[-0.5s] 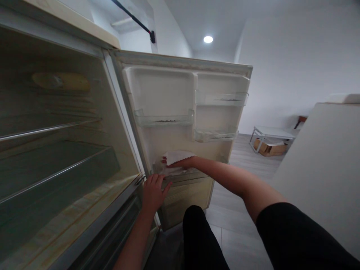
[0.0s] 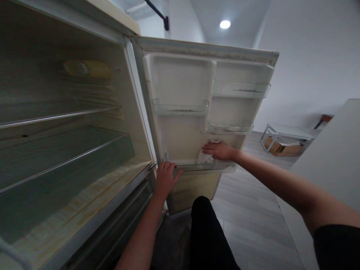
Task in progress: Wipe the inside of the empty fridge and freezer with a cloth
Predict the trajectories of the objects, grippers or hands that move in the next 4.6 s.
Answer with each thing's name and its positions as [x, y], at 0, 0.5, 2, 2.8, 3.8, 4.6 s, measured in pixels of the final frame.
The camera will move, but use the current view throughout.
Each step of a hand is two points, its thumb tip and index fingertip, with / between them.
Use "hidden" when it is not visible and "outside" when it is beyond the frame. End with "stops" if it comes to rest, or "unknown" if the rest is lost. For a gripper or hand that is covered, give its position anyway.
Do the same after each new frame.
white cleaning cloth: [208, 155] [174, 164] [218, 167] stops
right hand: [211, 155]/[203, 153] [173, 166]/[170, 169] [218, 169]/[216, 168] stops

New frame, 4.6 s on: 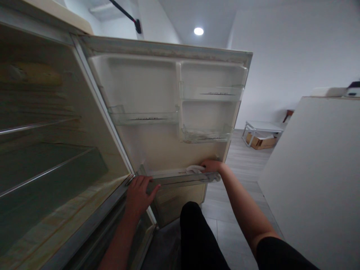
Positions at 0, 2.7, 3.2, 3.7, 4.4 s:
white cleaning cloth: [201, 172] [157, 183] [210, 170] [217, 167] [207, 179]
right hand: [202, 173]/[200, 173] [144, 191]/[145, 177] [207, 166]/[205, 162] [210, 176]/[212, 170] [211, 168]/[206, 164]

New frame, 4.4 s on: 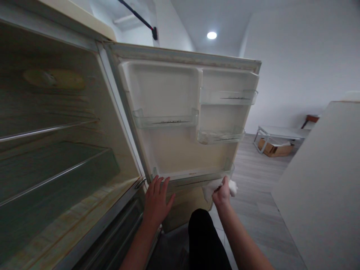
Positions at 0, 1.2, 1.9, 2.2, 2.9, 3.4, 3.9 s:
white cleaning cloth: [219, 188] [240, 180] [237, 181] [237, 178] [238, 173] [239, 170] [225, 174]
left hand: [172, 192]/[169, 179] [166, 194]/[167, 179] stops
right hand: [223, 177]/[218, 171] [232, 170]/[233, 172] [227, 171]/[227, 173] [230, 170]/[230, 172] unknown

